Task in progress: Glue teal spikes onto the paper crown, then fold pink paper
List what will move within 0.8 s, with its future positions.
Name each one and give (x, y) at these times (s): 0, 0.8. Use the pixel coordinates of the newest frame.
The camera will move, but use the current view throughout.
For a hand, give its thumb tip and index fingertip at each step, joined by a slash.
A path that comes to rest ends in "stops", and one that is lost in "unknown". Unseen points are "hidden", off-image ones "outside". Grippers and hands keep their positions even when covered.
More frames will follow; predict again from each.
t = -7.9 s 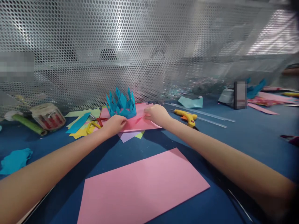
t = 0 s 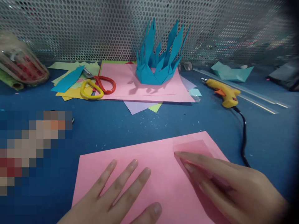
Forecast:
left hand: (130, 206)/(163, 206) (137, 208)/(164, 206)
right hand: (192, 169)/(174, 160) (199, 173)/(184, 151)

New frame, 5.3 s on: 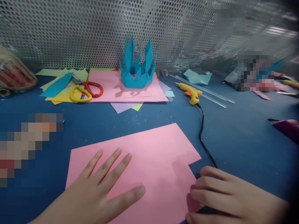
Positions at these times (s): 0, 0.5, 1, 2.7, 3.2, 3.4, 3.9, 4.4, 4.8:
pink paper sheet: (135, 177) (137, 175) (138, 177) (130, 153) (135, 148) (129, 144) (138, 157) (131, 149) (136, 146)
left hand: (116, 213)/(145, 186) (115, 209)/(146, 185) (115, 204)/(144, 188) unknown

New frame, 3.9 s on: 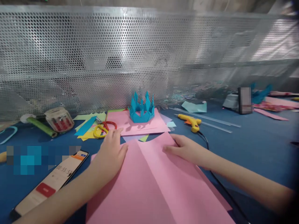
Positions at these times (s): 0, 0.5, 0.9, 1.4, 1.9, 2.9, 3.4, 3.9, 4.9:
pink paper sheet: (149, 187) (143, 179) (148, 177) (147, 178) (147, 178) stops
left hand: (130, 142)/(128, 134) (124, 166)/(132, 154) (127, 175)/(135, 159) (127, 166)/(136, 157) (127, 166)/(136, 159) (128, 166)/(138, 158) (125, 168)/(137, 156) stops
right hand: (160, 151)/(160, 147) (163, 156)/(153, 146) (165, 158)/(162, 159) (166, 163)/(163, 165) (165, 163)/(167, 167) (172, 164)/(176, 165) (170, 165)/(168, 168) unknown

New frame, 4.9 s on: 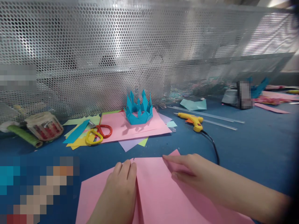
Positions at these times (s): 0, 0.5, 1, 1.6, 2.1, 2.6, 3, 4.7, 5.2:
pink paper sheet: (149, 196) (149, 196) (150, 196) (150, 197) (152, 196) (153, 195) (152, 193) (156, 191) (156, 189)
left hand: (123, 181)/(137, 165) (120, 184)/(136, 166) (118, 191)/(138, 170) (121, 191)/(138, 172) unknown
right hand: (174, 173)/(180, 182) (176, 172)/(181, 179) (172, 169)/(177, 179) (177, 172)/(183, 180) (177, 171)/(174, 176) (178, 175)/(167, 161) (175, 170)/(165, 165) (179, 166)/(170, 160) (184, 172)/(173, 167)

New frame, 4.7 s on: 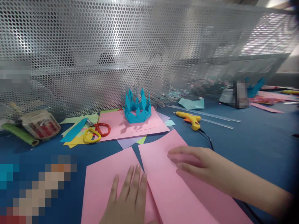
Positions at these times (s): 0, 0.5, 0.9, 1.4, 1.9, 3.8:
pink paper sheet: (153, 189) (154, 186) (155, 188) (152, 183) (153, 185) (160, 186)
right hand: (176, 164)/(168, 158) (181, 169)/(171, 165) (183, 172)/(174, 167) (182, 165)/(172, 158) (185, 167)/(173, 161) (194, 167)/(182, 158)

